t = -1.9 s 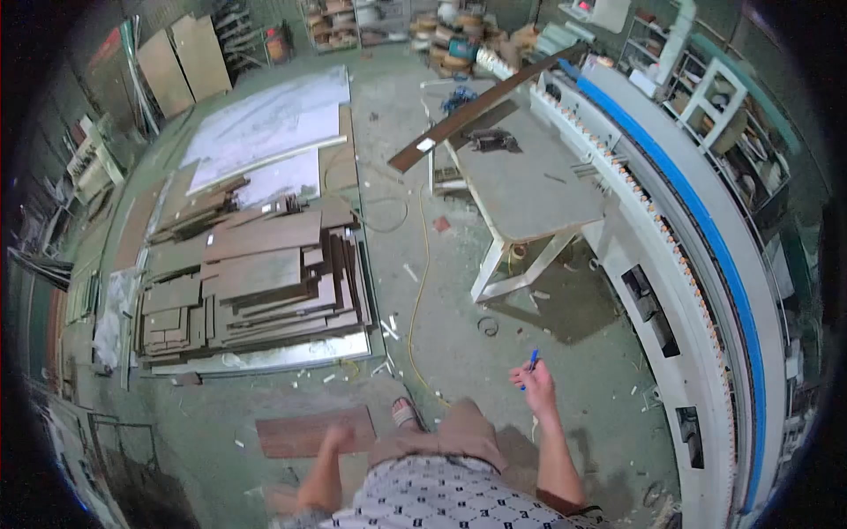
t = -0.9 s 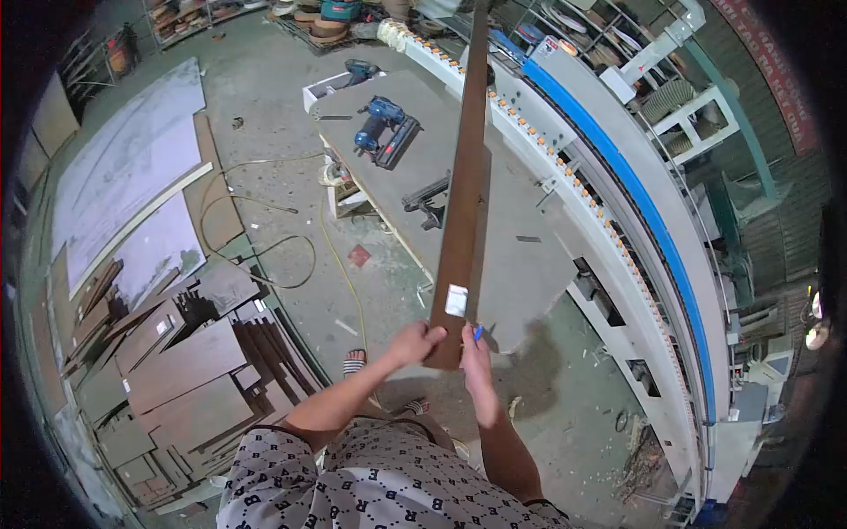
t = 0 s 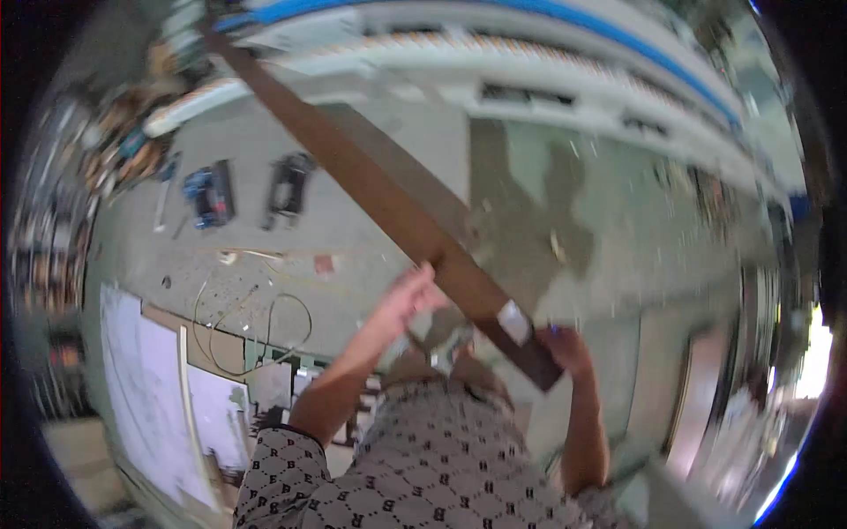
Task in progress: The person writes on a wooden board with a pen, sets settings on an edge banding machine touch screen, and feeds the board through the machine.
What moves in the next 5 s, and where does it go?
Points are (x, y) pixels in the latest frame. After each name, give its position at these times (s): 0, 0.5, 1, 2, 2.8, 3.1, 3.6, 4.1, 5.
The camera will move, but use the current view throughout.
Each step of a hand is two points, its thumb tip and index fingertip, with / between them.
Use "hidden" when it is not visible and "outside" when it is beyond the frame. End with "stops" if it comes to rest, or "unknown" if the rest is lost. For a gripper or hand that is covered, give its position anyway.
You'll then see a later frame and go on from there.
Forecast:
long brown wooden board: (364, 185) (467, 235) (471, 236) (341, 150) (286, 119) (273, 115) (348, 75) stops
blue pen: (553, 329) (564, 321) (568, 322) (527, 299) (460, 267) (413, 253) (261, 236) (147, 198) (187, 162)
left hand: (423, 267)/(437, 268) (437, 250)/(445, 246) (439, 255)/(447, 247) (424, 255)/(409, 261) (373, 221)/(368, 227) (359, 237)/(358, 239) (214, 299)/(221, 298) (139, 308)/(145, 310) (114, 276)/(118, 278)
right hand: (538, 329)/(537, 337) (560, 320)/(562, 326) (565, 323)/(571, 328) (515, 290)/(520, 298) (446, 257)/(448, 250) (397, 249)/(401, 251) (244, 246)/(254, 244) (139, 197)/(144, 196) (174, 170)/(181, 166)

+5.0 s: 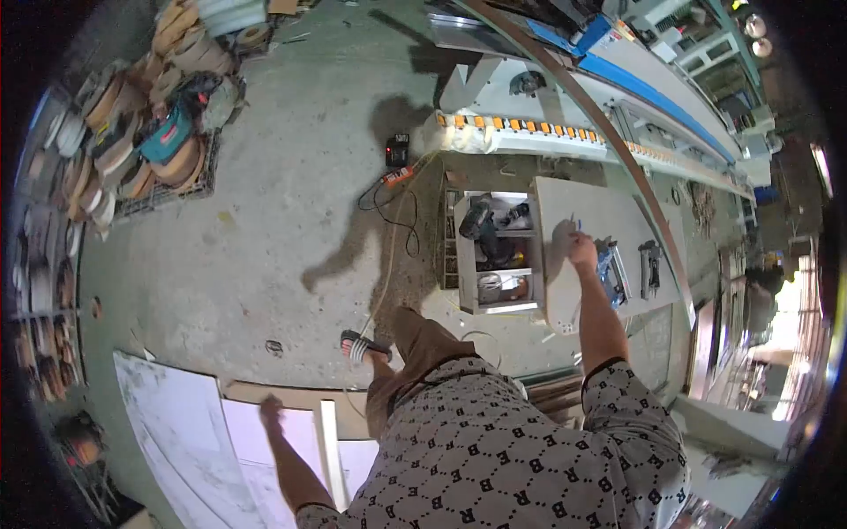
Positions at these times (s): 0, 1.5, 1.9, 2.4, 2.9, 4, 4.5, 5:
right hand: (573, 238)/(571, 231) (497, 70)/(505, 72) (526, 72)/(534, 73) (527, 108)/(551, 108) (528, 110)/(553, 112) (502, 153)/(511, 164) (536, 114)/(551, 128) (537, 120)/(555, 131)

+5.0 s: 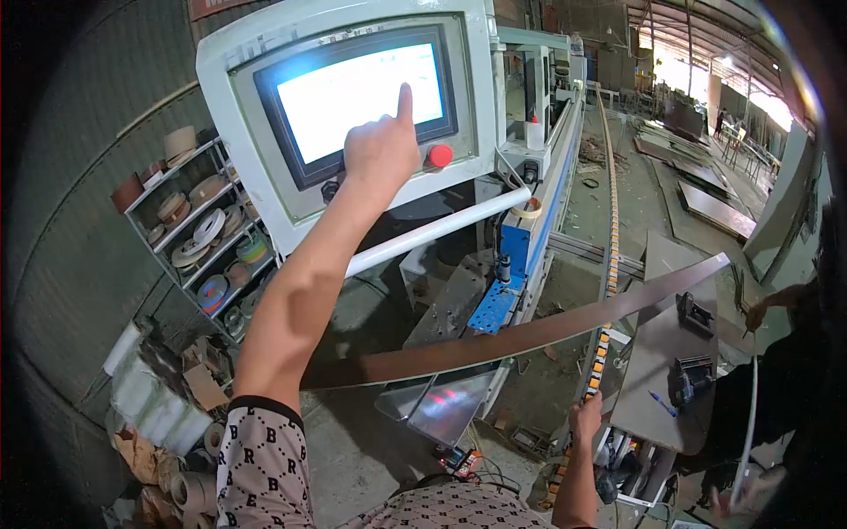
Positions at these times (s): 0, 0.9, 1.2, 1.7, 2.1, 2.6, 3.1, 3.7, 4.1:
left hand: (398, 139)/(398, 88) (368, 183)/(348, 137) (320, 191)/(305, 143) (348, 196)/(338, 149) (350, 189)/(337, 141) (352, 182)/(335, 133) (388, 160)/(380, 111) (394, 164)/(383, 114) (396, 165)/(383, 118)

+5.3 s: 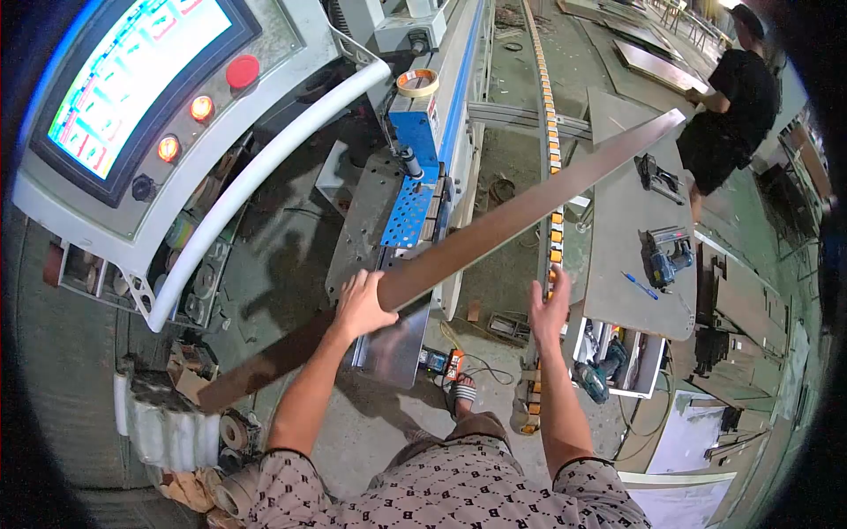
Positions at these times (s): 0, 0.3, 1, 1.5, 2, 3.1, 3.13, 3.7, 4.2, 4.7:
long brown wooden board: (439, 262) (467, 316) outside outside (382, 481) (367, 451) (368, 449) (374, 434) (376, 427) (374, 419)
left hand: (393, 314)/(380, 273) (385, 405)/(368, 364) outside outside outside outside outside outside outside outside
right hand: (535, 283)/(556, 267) (547, 253)/(532, 246) (449, 443)/(448, 423) (336, 523)/(332, 513) (480, 418)/(437, 397) (380, 359)/(391, 335) (380, 359)/(391, 335) (375, 354)/(384, 330) (367, 336)/(374, 315) (399, 268)/(405, 258)

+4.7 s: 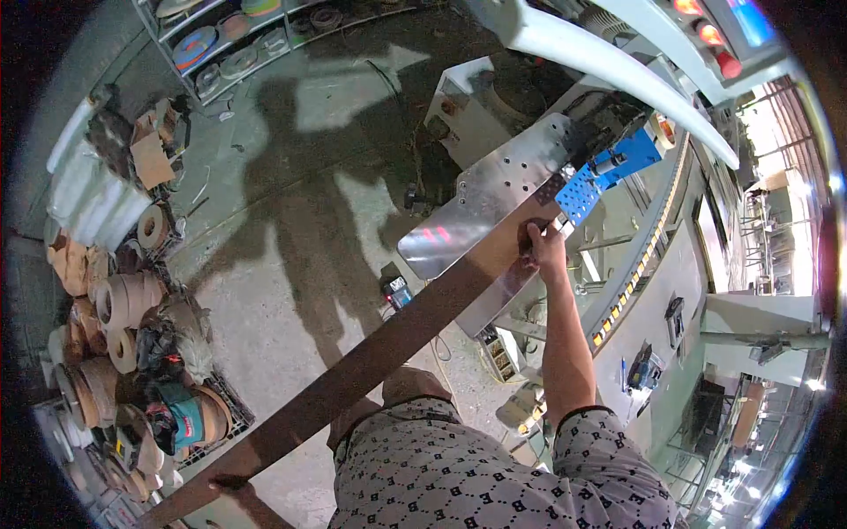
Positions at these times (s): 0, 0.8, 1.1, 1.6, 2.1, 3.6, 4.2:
long brown wooden board: (394, 341) (428, 303) (478, 294) (529, 249) (536, 244) (521, 245) (515, 250)
left hand: (204, 483)/(210, 466) (372, 462)/(365, 459) (462, 369)/(464, 333) (492, 305)/(504, 277) (499, 298)/(504, 265) (501, 294)/(497, 258) (501, 295)/(498, 258)
right hand: (530, 224)/(536, 220) (519, 257)/(524, 251) (519, 260)/(520, 258) (528, 263)/(528, 263) (527, 265)/(532, 262) (524, 261)/(536, 249) (523, 266)/(536, 253)

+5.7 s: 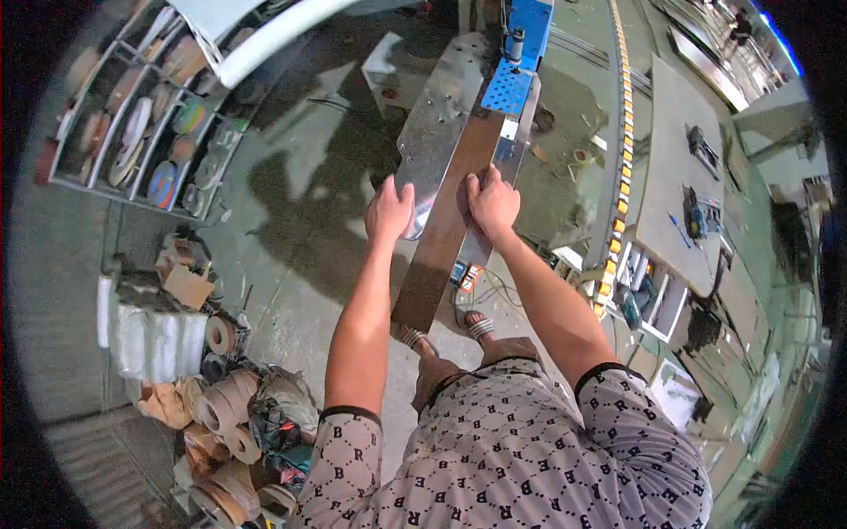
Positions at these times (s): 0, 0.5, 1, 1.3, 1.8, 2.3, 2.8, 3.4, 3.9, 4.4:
long brown wooden board: (450, 212) (464, 183) (472, 152) (486, 140) hidden hidden hidden hidden hidden hidden
blue pen: (679, 230) (679, 230) (679, 230) (679, 230) (679, 230) (679, 230) (667, 224) (777, 227) (767, 152) (752, 102)
left hand: (408, 186)/(389, 179) (401, 182)/(389, 185) (405, 183)/(390, 183) (413, 188)/(395, 183) (493, 409)/(488, 395) (696, 285)/(690, 282) (670, 212)/(665, 212) (775, 225)/(773, 230) (756, 162)/(752, 161) (778, 81)/(780, 85)
right hand: (473, 177)/(492, 168) (460, 184)/(477, 191) (464, 183)/(476, 187) (445, 291)/(447, 280) (622, 489)/(619, 490) (660, 439)/(657, 436) (675, 434)/(669, 436) (778, 228)/(776, 224) (765, 261)/(761, 272) (752, 101)/(749, 104)

